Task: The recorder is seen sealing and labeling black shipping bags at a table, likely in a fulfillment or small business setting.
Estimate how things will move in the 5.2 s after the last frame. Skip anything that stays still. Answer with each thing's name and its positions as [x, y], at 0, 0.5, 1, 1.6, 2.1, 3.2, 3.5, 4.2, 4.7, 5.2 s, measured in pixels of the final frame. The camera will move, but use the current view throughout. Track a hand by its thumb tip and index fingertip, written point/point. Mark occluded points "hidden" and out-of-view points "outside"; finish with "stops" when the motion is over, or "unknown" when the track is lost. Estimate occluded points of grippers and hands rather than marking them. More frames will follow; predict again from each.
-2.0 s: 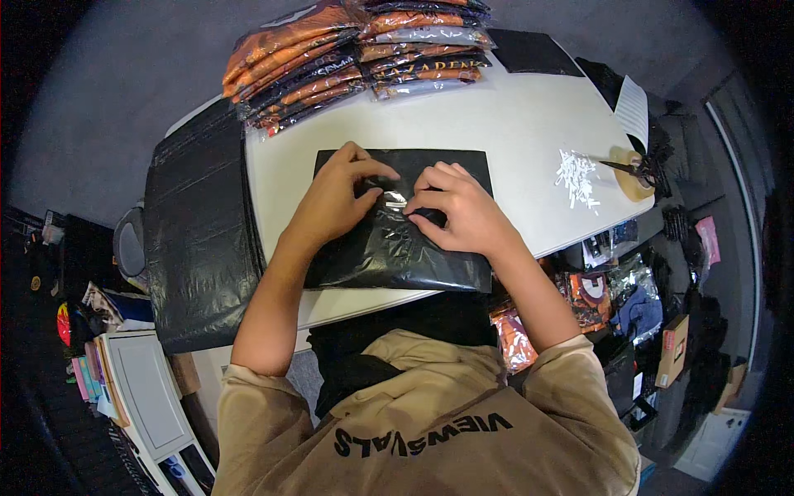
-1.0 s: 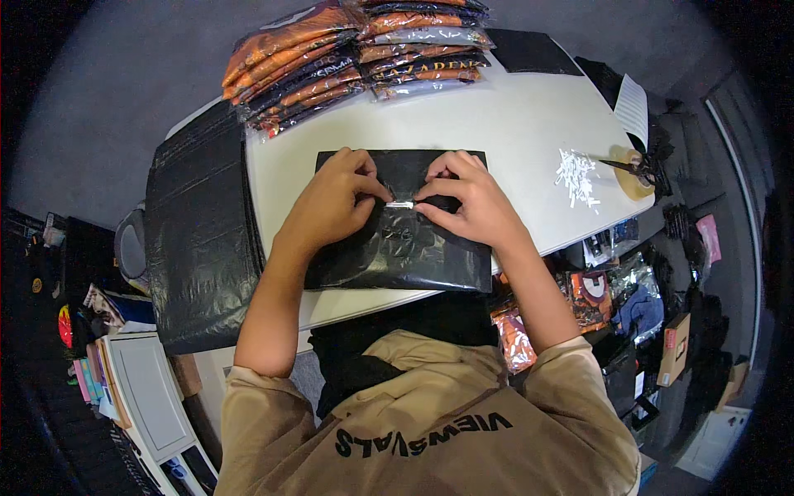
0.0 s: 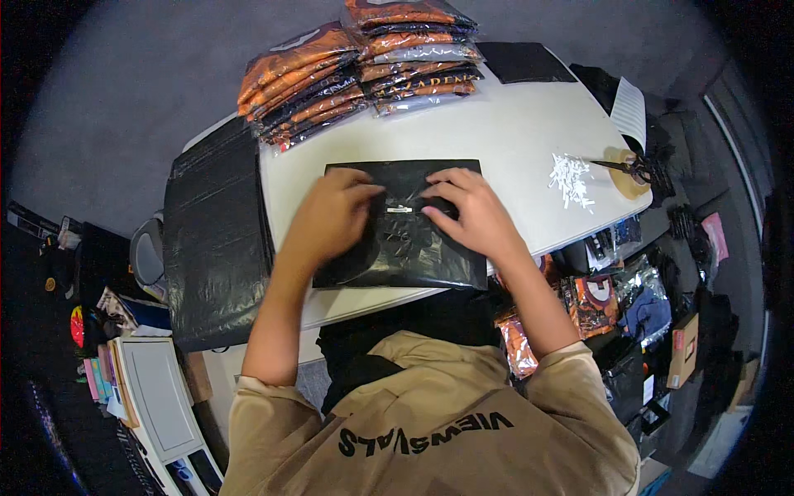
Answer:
left hand: [355, 211]/[370, 196] [421, 209]/[401, 167] [407, 188]/[398, 158] [389, 201]/[384, 168] [366, 238]/[358, 200] [404, 289]/[407, 247] [368, 297]/[372, 267] [342, 220]/[352, 197] [327, 222]/[326, 219] [392, 190]/[382, 160]
right hand: [428, 215]/[427, 197] [414, 205]/[415, 166] [420, 186]/[429, 152] [409, 221]/[419, 177] [412, 273]/[417, 221] [454, 272]/[430, 236] [447, 313]/[445, 256] [466, 201]/[461, 178] [477, 199]/[477, 193] [403, 187]/[397, 151]

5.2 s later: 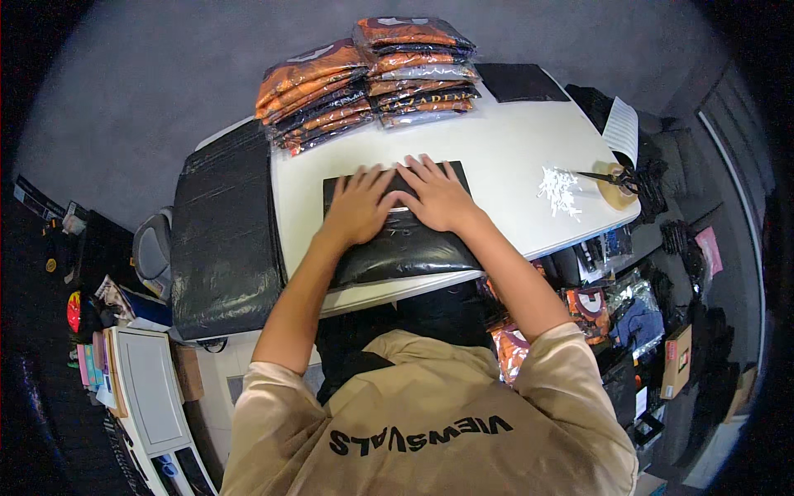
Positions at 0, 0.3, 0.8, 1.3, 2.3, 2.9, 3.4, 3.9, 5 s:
filled black mailer bag: [399, 223] [400, 225] [399, 223] [399, 225] [402, 182] [412, 186] [387, 219] stops
left hand: [393, 196]/[385, 169] [366, 197]/[361, 169] [386, 228]/[384, 203] [340, 179]/[334, 173] [405, 60]/[406, 68] [311, 161]/[337, 176] [313, 190]/[311, 198] [312, 230]/[303, 211] [373, 254]/[347, 215]
right hand: [403, 194]/[399, 160] [423, 188]/[423, 159] [414, 229]/[411, 201] [425, 191]/[429, 169] [367, 208]/[362, 175] [419, 185]/[391, 169] [452, 184]/[453, 185] [460, 203]/[464, 185] [404, 249]/[413, 205]

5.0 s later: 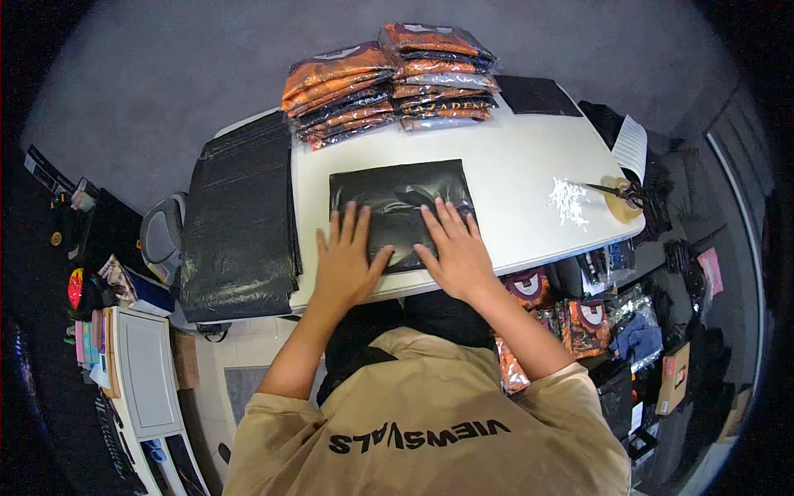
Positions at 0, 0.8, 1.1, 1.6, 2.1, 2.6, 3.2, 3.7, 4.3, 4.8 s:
filled black mailer bag: [401, 217] [403, 218] [402, 220] [402, 221] [407, 221] [537, 122] [558, 155] [560, 154] [572, 146] [572, 146]
left hand: [387, 250]/[364, 211] [337, 197]/[324, 179] [328, 215]/[319, 199] [330, 215]/[324, 197] [339, 212]/[335, 194] [489, 103]/[489, 91] [527, 145]/[525, 134] [529, 148]/[527, 139] [559, 222]/[564, 210] [554, 209]/[561, 191]
right hand: [418, 247]/[429, 207] [458, 193]/[463, 170] [467, 194]/[480, 203] [464, 201]/[471, 209] [466, 198]/[472, 205] [592, 113]/[589, 119] [595, 153]/[594, 156] [597, 151]/[600, 158] [613, 230]/[612, 230] [576, 222]/[575, 200]

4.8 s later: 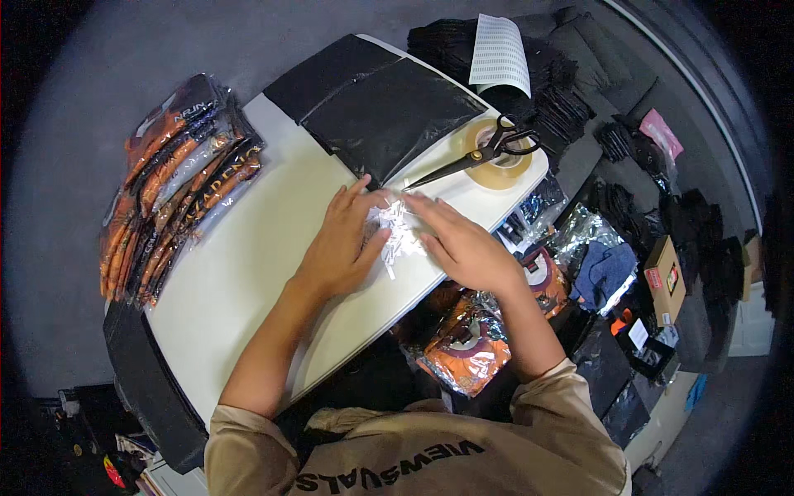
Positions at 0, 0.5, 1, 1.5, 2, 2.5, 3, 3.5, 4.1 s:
stack of empty black mailer bags: [146, 384] [146, 384] [146, 384] [146, 384] [157, 398] [159, 399] [155, 391] [163, 384] [176, 366]
left hand: [384, 236]/[384, 203] [372, 250]/[362, 207] [389, 242]/[385, 197] [233, 391]/[223, 370] [200, 464]/[189, 470] [197, 446]/[187, 443] [194, 440]/[193, 439] [149, 432]/[151, 435] [124, 363]/[123, 363]
right hand: [422, 237]/[412, 202] [422, 221]/[411, 187] [435, 241]/[432, 201] [279, 354]/[264, 352] [178, 398]/[167, 381] [217, 438]/[185, 423] [215, 421]/[200, 423] [162, 347]/[171, 332] [152, 318]/[160, 316]

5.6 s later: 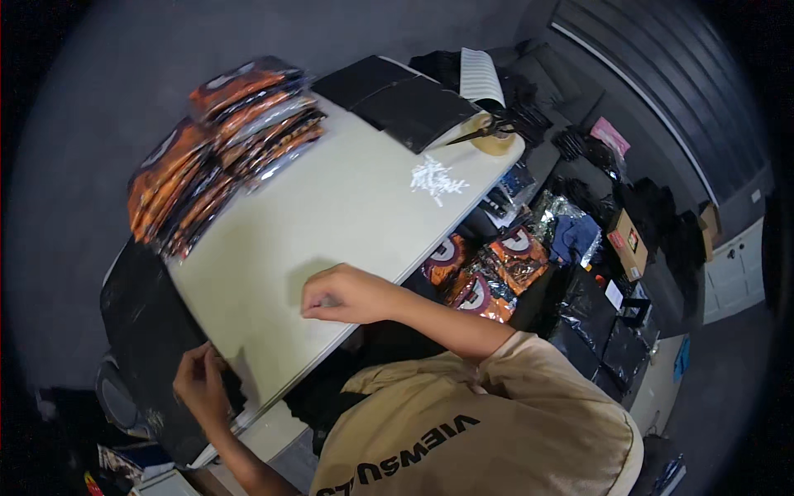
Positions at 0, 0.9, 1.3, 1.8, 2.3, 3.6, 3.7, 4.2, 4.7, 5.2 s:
black scissors: [485, 131] [468, 117] [278, 212] [233, 267] [233, 276] stops
roll of clear packing tape: [491, 135] [487, 136] [377, 186] [284, 259] [287, 257] [309, 250] [317, 256] [318, 238] [324, 228] [324, 250]
left hand: [211, 350]/[211, 350] [455, 135]/[454, 119] [272, 242]/[262, 234] [230, 286]/[224, 273] [270, 280]/[263, 268] [275, 297]/[271, 289] [278, 298]/[274, 290] [285, 307]/[283, 298] [272, 305]/[269, 298] [282, 308]/[280, 303]
right hand: [308, 320]/[313, 312] [477, 152]/[492, 140] [391, 215]/[399, 193] [310, 277]/[302, 256] [313, 280]/[301, 259] [339, 262]/[324, 248] [336, 283]/[328, 267] [316, 260]/[317, 244] [345, 244]/[334, 227] [336, 277]/[323, 258]

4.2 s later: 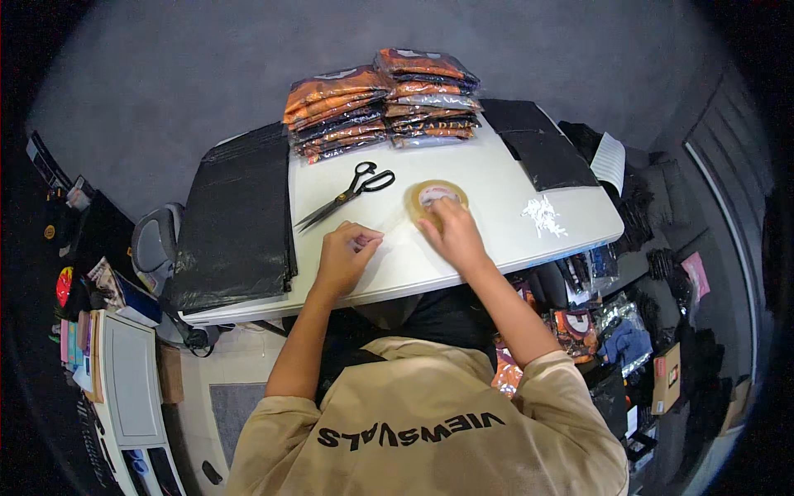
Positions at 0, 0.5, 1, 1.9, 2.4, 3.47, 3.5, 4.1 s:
roll of clear packing tape: [437, 205] [445, 201] [436, 216] [456, 178] [445, 206] [459, 177] stops
left hand: [375, 244]/[378, 236] [365, 235]/[365, 229] [371, 243]/[371, 239] [360, 244]/[361, 240] [347, 240]/[346, 237] [336, 253]/[336, 250] stops
right hand: [423, 223]/[431, 211] [452, 225]/[451, 206] [432, 244]/[431, 223] [442, 189]/[447, 170] [440, 227]/[440, 210] [405, 189]/[406, 171] [392, 190]/[391, 172] [346, 194]/[343, 183]

